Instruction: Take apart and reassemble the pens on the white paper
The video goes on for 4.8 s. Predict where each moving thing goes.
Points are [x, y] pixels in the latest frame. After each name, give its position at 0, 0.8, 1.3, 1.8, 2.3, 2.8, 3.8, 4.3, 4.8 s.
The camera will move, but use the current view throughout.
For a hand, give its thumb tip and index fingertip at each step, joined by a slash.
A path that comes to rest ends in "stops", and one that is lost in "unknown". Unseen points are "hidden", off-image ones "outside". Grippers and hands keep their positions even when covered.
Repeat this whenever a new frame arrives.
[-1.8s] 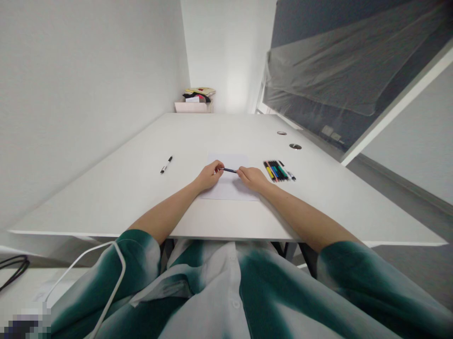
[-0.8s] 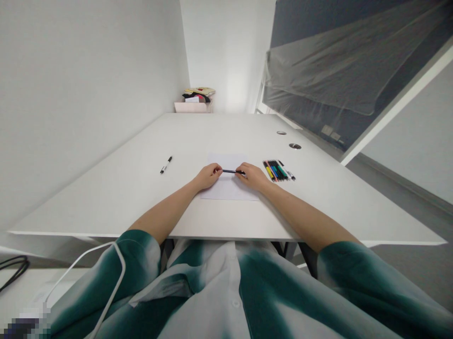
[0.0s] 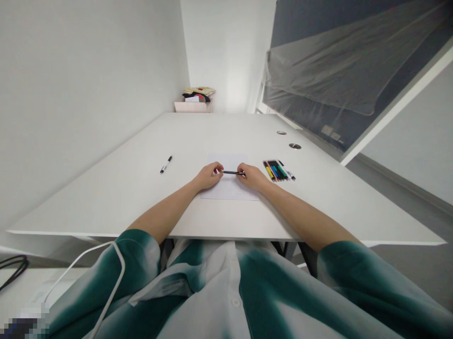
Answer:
black pen barrel: [234, 172] [234, 172] [234, 172] [235, 171] [234, 173] [235, 172] [245, 167] [244, 166] [240, 170]
left hand: [222, 175]/[223, 171] [222, 172]/[223, 174] [221, 174]/[223, 173] [223, 175]/[225, 171] [222, 174]/[224, 174] [221, 174]/[226, 173] [210, 166]/[211, 167] [209, 165]/[208, 166] [214, 169]/[214, 170]
right hand: [239, 175]/[236, 173] [236, 175]/[234, 174] [237, 175]/[234, 172] [236, 175]/[233, 174] [236, 176]/[234, 174] [237, 177]/[234, 171] [248, 169]/[243, 169] [248, 170]/[241, 167] [243, 173]/[237, 171]

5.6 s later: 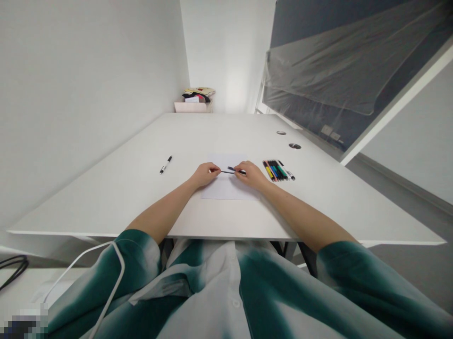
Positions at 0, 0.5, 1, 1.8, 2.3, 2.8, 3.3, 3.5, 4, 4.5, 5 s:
thin pen ink refill: [227, 172] [235, 174] stops
left hand: [219, 172]/[221, 173] [217, 172]/[219, 171] [225, 175]/[228, 171] [222, 174]/[224, 174] [218, 176]/[220, 176] [219, 177]/[222, 173] [206, 170]/[207, 166] stops
right hand: [235, 173]/[232, 172] [240, 174]/[238, 175] [231, 175]/[229, 173] [234, 174]/[232, 176] [232, 178]/[231, 180] [233, 177]/[232, 178] [241, 174]/[243, 170] stops

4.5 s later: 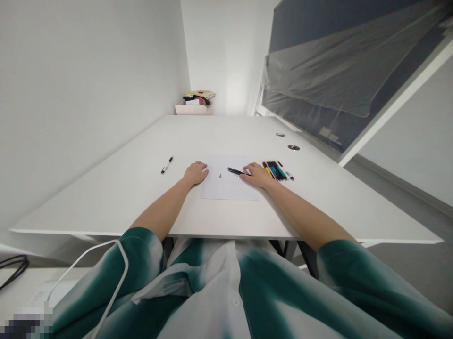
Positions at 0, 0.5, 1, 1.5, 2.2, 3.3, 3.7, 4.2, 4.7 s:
left hand: [207, 171]/[207, 167] [207, 170]/[207, 167] [207, 170]/[207, 167] [208, 170]/[207, 167] [207, 170]/[207, 166] [228, 181]/[232, 181] [231, 182]/[232, 182] [225, 177]/[226, 178] [222, 176]/[224, 177]
right hand: [240, 175]/[242, 171] [241, 175]/[243, 170] [241, 175]/[242, 170] [238, 177]/[237, 175] [237, 178]/[235, 178] [233, 180]/[232, 179] [233, 180]/[232, 180] [236, 178]/[235, 179] [238, 176]/[236, 177]

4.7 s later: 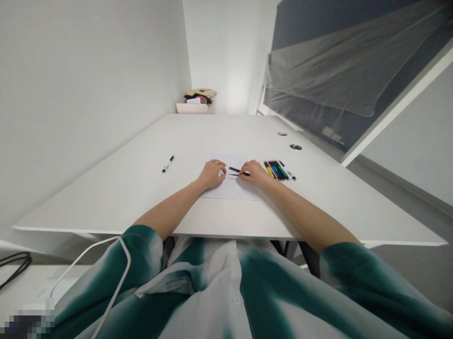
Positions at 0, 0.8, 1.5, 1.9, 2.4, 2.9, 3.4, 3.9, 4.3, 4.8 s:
thin pen ink refill: [238, 175] [236, 175] [235, 174] [235, 174] [234, 174] [233, 175] [232, 175] [230, 177] [224, 172] [222, 172]

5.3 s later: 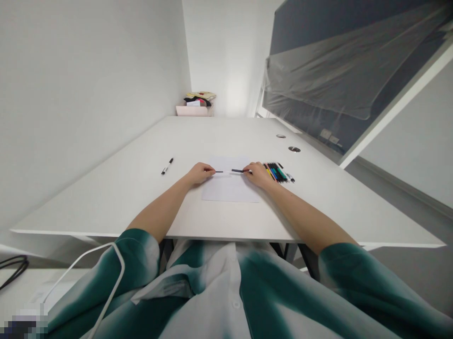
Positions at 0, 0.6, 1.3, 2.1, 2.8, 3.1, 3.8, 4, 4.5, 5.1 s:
black pen barrel: [241, 170] [243, 170] [242, 170] [242, 170] [242, 170] [242, 170] [236, 174] [233, 175] stops
small pen tip cone: [213, 171] [210, 169] [211, 170] [211, 170] [211, 170] [211, 170] [218, 174] stops
left hand: [215, 173]/[215, 174] [212, 171]/[212, 173] [213, 172]/[213, 173] [213, 172]/[212, 173] [213, 172]/[213, 173] [213, 172]/[212, 173] [219, 176]/[220, 177] stops
right hand: [245, 172]/[242, 172] [246, 172]/[243, 171] [246, 172]/[242, 171] [246, 172]/[243, 171] [246, 172]/[242, 171] [246, 171]/[242, 171] [240, 176]/[233, 174] [236, 177]/[230, 176] [236, 178]/[232, 173] [235, 176]/[232, 178]

